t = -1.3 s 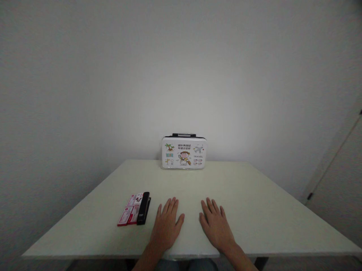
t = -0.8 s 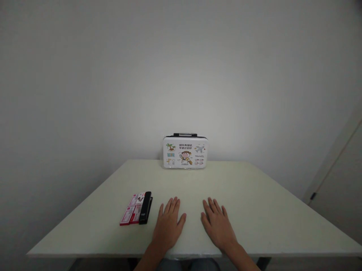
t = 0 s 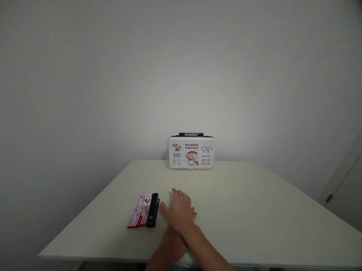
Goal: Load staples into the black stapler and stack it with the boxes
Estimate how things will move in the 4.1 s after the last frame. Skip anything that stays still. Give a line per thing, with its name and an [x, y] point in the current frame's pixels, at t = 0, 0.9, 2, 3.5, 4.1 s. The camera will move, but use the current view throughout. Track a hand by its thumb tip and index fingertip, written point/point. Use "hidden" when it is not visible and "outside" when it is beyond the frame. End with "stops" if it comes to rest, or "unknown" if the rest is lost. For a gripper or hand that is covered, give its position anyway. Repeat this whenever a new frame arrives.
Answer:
black stapler: [153, 209] [196, 202] [198, 201] [198, 201] [202, 203]
pink staple box: [143, 217] [143, 217] [179, 225] [199, 224] [197, 227]
left hand: [191, 226]/[196, 210] [191, 224]/[195, 211] [173, 234]/[179, 223] [187, 225]/[188, 214] [184, 213]/[184, 206]
right hand: [165, 202]/[173, 190] [190, 202]/[187, 194] [198, 221]/[197, 228] [211, 225]/[207, 216] [199, 226]/[195, 222]

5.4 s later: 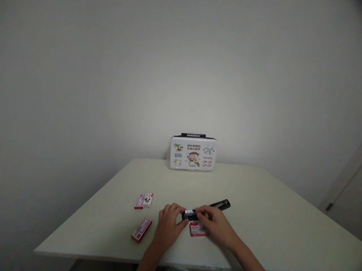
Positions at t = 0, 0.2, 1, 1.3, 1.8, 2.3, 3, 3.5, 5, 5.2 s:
black stapler: [206, 210] [206, 212] [208, 212] [213, 215] [199, 216] [200, 216] [199, 216] [199, 217] [203, 216] [221, 215]
pink staple box: [198, 230] [198, 230] [202, 231] [184, 220] [197, 231] [197, 231] [197, 231] [197, 231] hidden hidden
pink staple box: [141, 229] [141, 229] [141, 229] [141, 229] hidden hidden [190, 221] [190, 221] hidden hidden
pink staple box: [140, 202] [140, 202] [140, 202] [140, 202] [140, 202] [140, 202] [141, 199] [155, 230] [196, 219] [216, 220]
small white printed box: [148, 199] [148, 199] [148, 199] [148, 199] [148, 199] [148, 199] [148, 199] [148, 199] [196, 203] [214, 204]
left hand: [186, 221]/[187, 214] [187, 222]/[187, 214] [189, 238]/[206, 227] [183, 235]/[191, 210] [162, 220]/[157, 208] unknown
right hand: [200, 215]/[200, 218] [216, 210]/[217, 220] [205, 208]/[208, 205] [213, 209]/[211, 209] [201, 211]/[200, 209] [201, 211]/[200, 210] [202, 212]/[199, 212] [201, 211]/[199, 212] [199, 235]/[198, 221] [220, 234]/[217, 224]

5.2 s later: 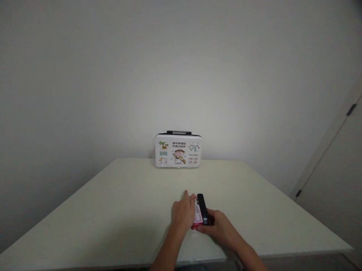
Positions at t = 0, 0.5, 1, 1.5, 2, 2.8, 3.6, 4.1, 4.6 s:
black stapler: [203, 209] [230, 208] stops
pink staple box: [197, 215] [225, 212] stops
small white printed box: [196, 199] [220, 199] [216, 199] stops
left hand: [194, 198]/[190, 193] [214, 193]/[204, 187] [165, 213]/[166, 199] stops
right hand: [199, 228]/[198, 219] [235, 224]/[230, 203] [182, 217]/[183, 200] [183, 213]/[187, 199] [183, 214]/[187, 200] unknown

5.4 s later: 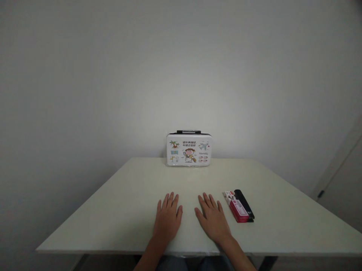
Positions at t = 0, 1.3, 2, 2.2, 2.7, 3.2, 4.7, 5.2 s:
black stapler: [244, 205] [244, 205] [196, 203] [189, 203] [204, 204] [205, 205] [193, 205] [208, 206]
pink staple box: [240, 209] [240, 209] [190, 207] [182, 207] [173, 202] [151, 210] stops
small white printed box: [230, 196] [230, 196] [187, 194] [181, 194] stops
left hand: [180, 208]/[180, 196] [180, 208]/[180, 196] [177, 209]/[179, 199] [178, 203]/[174, 194] [176, 204]/[172, 198] [155, 210]/[151, 204] [191, 228]/[194, 212] [181, 224]/[181, 208]

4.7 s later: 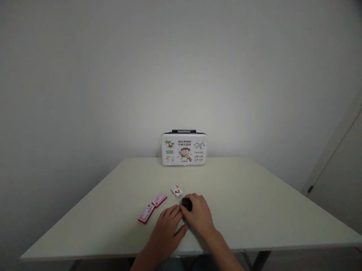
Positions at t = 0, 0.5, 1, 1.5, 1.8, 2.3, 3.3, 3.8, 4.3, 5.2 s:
black stapler: [188, 205] [203, 205] [203, 205] [203, 205] [204, 204] [203, 202] [203, 202] [203, 202] [203, 202] [191, 203]
pink staple box: hidden [174, 215] [188, 223] [186, 220] [186, 220] [186, 220] [190, 216] [191, 216] [193, 217] [167, 221]
left hand: [186, 228]/[189, 211] [176, 224]/[176, 208] [185, 232]/[187, 221] [184, 228]/[183, 211] [182, 228]/[182, 209] [183, 228]/[183, 211] [180, 225]/[186, 212] [183, 217]/[187, 209] [192, 225]/[191, 208] [168, 225]/[166, 220]
right hand: [184, 205]/[184, 199] [229, 199]/[225, 202] [197, 216]/[199, 225] [195, 207]/[192, 206] [189, 204]/[188, 205] [187, 202]/[187, 203] [201, 216]/[202, 222] [201, 215]/[202, 221] [211, 206]/[214, 206] [189, 206]/[191, 201]

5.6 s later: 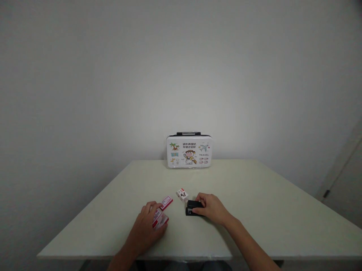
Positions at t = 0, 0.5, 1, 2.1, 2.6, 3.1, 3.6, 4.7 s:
black stapler: [197, 208] [203, 207] [191, 204] [149, 210] stops
pink staple box: [161, 221] [178, 210] hidden [139, 218] stops
pink staple box: [166, 203] [175, 197] [177, 195] [137, 202] stops
pink staple box: [156, 217] hidden hidden [130, 219] stops
small white printed box: [182, 194] [182, 194] [184, 193] [143, 201] stops
left hand: [165, 222]/[164, 207] [181, 209]/[178, 196] [185, 204]/[184, 192] [186, 217]/[186, 203] [189, 218]/[187, 203] stops
right hand: [195, 211]/[198, 206] [200, 203]/[200, 201] [189, 199]/[188, 202] [208, 214]/[209, 200] unknown

